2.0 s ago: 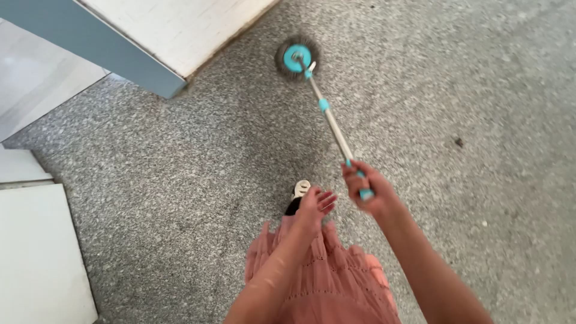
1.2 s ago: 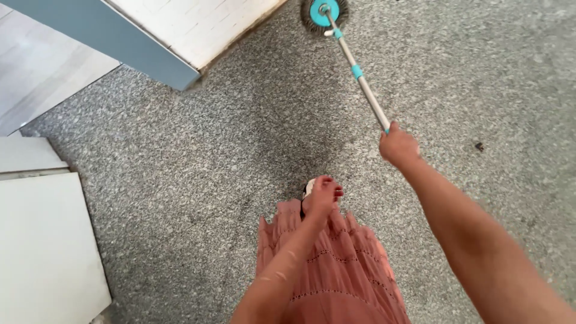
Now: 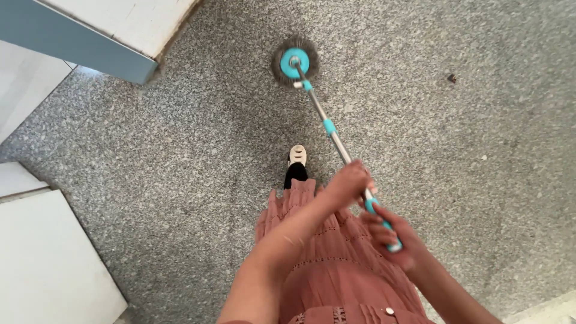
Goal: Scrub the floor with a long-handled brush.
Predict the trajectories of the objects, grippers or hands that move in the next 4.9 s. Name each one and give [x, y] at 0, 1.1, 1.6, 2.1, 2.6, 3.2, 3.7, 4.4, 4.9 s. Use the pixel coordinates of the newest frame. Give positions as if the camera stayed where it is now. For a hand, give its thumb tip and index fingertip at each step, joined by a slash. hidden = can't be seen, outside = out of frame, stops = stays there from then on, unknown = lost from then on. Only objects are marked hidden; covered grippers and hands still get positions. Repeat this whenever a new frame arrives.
long-handled turquoise spin mop: [329, 127] [345, 122] [384, 192] [361, 259] outside outside outside [309, 272] [339, 263]
left hand: [365, 186]/[362, 191] [367, 167]/[365, 157] [415, 220]/[403, 209] [395, 259]/[381, 255] [309, 315]/[292, 310] outside [239, 323]/outside [363, 271]/[353, 276] [384, 281]/[369, 281]
right hand: [377, 205]/[365, 204] [387, 181]/[378, 184] [438, 247]/[430, 250] [411, 311]/outside outside outside outside outside outside

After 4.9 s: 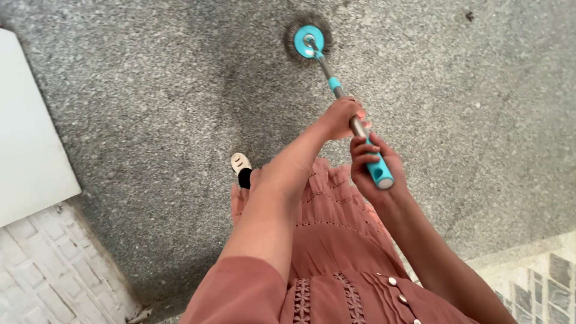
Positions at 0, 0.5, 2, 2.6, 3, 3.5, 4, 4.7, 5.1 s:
long-handled turquoise spin mop: [334, 84] [286, 111] [82, 207] [208, 144] [206, 134] [111, 207] [60, 257] [73, 237] [94, 248]
left hand: [367, 124]/[352, 122] [320, 135]/[308, 138] [155, 187]/[141, 192] [287, 144]/[281, 147] [271, 139]/[266, 137] [176, 194]/[168, 199] [123, 235]/[110, 240] [137, 200]/[139, 212] [144, 220]/[146, 228]
right hand: [374, 134]/[361, 134] [301, 148]/[295, 160] [125, 208]/[131, 209] [275, 154]/[274, 161] [238, 163]/[247, 166] [122, 253]/[126, 252] [114, 274]/[120, 267] [127, 226]/[133, 228] [153, 233]/[164, 236]

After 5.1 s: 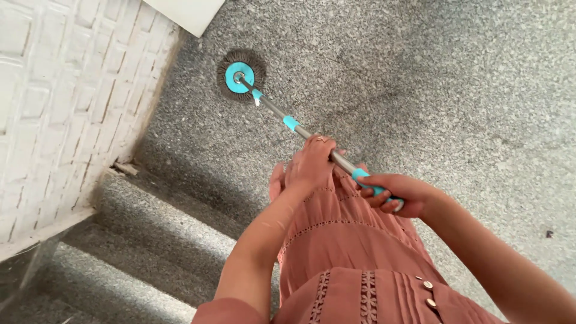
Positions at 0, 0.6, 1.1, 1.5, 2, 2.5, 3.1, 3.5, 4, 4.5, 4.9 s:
long-handled turquoise spin mop: [291, 122] [251, 88] [306, 139] [395, 185] [465, 224] [390, 205] [221, 150] [202, 136] [254, 153] [335, 170] [362, 183]
left hand: [340, 149]/[329, 154] [279, 118]/[281, 114] [331, 178]/[332, 170] [412, 223]/[418, 218] [469, 261]/[470, 259] [403, 234]/[402, 230] [267, 169]/[260, 166] [244, 158]/[240, 146] [301, 186]/[296, 172] [389, 194]/[385, 190] [396, 205]/[387, 196]
right hand: [360, 175]/[363, 186] [293, 133]/[294, 139] [364, 194]/[359, 200] [482, 268]/[476, 271] [542, 311]/[541, 315] [427, 274]/[431, 281] [268, 203]/[271, 204] [249, 166]/[249, 172] [304, 190]/[302, 195] [411, 207]/[405, 210] [390, 219]/[394, 221]

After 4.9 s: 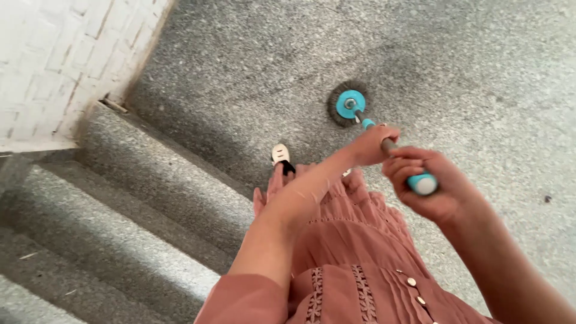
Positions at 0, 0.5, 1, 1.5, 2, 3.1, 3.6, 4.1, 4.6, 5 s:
long-handled turquoise spin mop: [368, 124] [267, 138] [178, 121] [243, 135] [317, 134] [148, 138] [182, 169] [276, 173] [413, 171] [423, 179]
left hand: [397, 152]/[389, 144] [319, 155]/[299, 160] [224, 132]/[220, 134] [310, 147]/[297, 150] [366, 157]/[357, 159] [196, 149]/[188, 138] [239, 172]/[224, 176] [321, 178]/[312, 178] [440, 209]/[442, 204] [428, 215]/[422, 209]
right hand: [399, 148]/[403, 150] [298, 178]/[303, 182] [218, 161]/[222, 164] [316, 158]/[309, 165] [374, 157]/[370, 162] [194, 166]/[200, 165] [226, 184]/[228, 185] [334, 182]/[330, 188] [496, 238]/[485, 235] [442, 227]/[441, 236]

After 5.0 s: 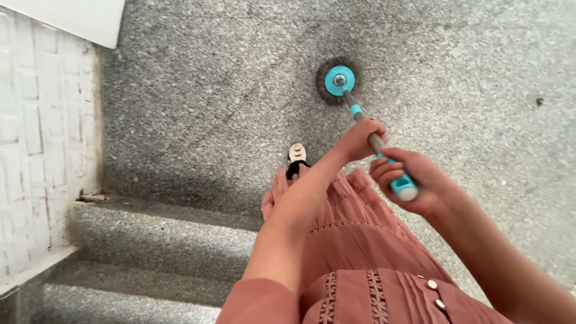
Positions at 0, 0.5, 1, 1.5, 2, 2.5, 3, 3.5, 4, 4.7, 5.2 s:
long-handled turquoise spin mop: [356, 111] [262, 149] [242, 184] [336, 155] [461, 106] [460, 93] outside outside outside outside [512, 28]
left hand: [387, 142]/[378, 139] [302, 173]/[294, 173] [285, 185]/[275, 187] [382, 161]/[375, 161] [469, 142]/[468, 136] [464, 136]/[452, 136] [446, 38]/[452, 35] outside outside [507, 33]/[506, 30] [480, 106]/[498, 95]
right hand: [386, 147]/[387, 156] [298, 185]/[301, 182] [293, 189]/[291, 194] [420, 171]/[414, 177] [505, 157]/[495, 159] [476, 146]/[471, 159] [461, 45]/[450, 59] outside outside [517, 60]/[522, 65] [494, 108]/[491, 109]

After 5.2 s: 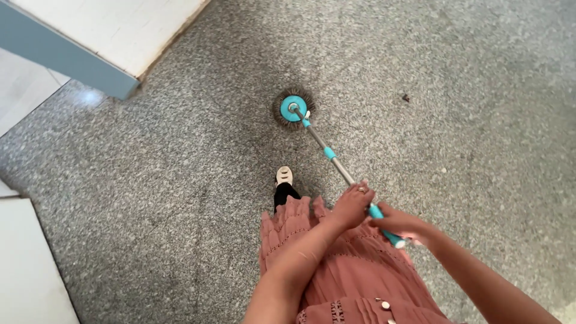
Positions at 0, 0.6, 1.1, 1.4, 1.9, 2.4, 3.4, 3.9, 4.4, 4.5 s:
long-handled turquoise spin mop: [329, 153] [298, 102] [287, 73] [290, 73] [304, 87] [306, 90] [308, 92] [319, 95] [331, 111] [332, 113]
left hand: [367, 214]/[371, 196] [324, 140]/[325, 141] [305, 111]/[304, 100] [315, 97]/[314, 93] [328, 93]/[330, 90] [313, 94]/[319, 93] [310, 95]/[317, 90] [332, 107]/[336, 99] [358, 134]/[359, 126] [358, 134]/[357, 129]
right hand: [373, 221]/[376, 215] [322, 149]/[324, 157] [303, 101]/[306, 107] [311, 88]/[313, 91] [321, 82]/[319, 81] [313, 89]/[315, 92] [316, 91]/[317, 96] [328, 94]/[332, 97] [361, 123]/[364, 125] [362, 125]/[365, 127]

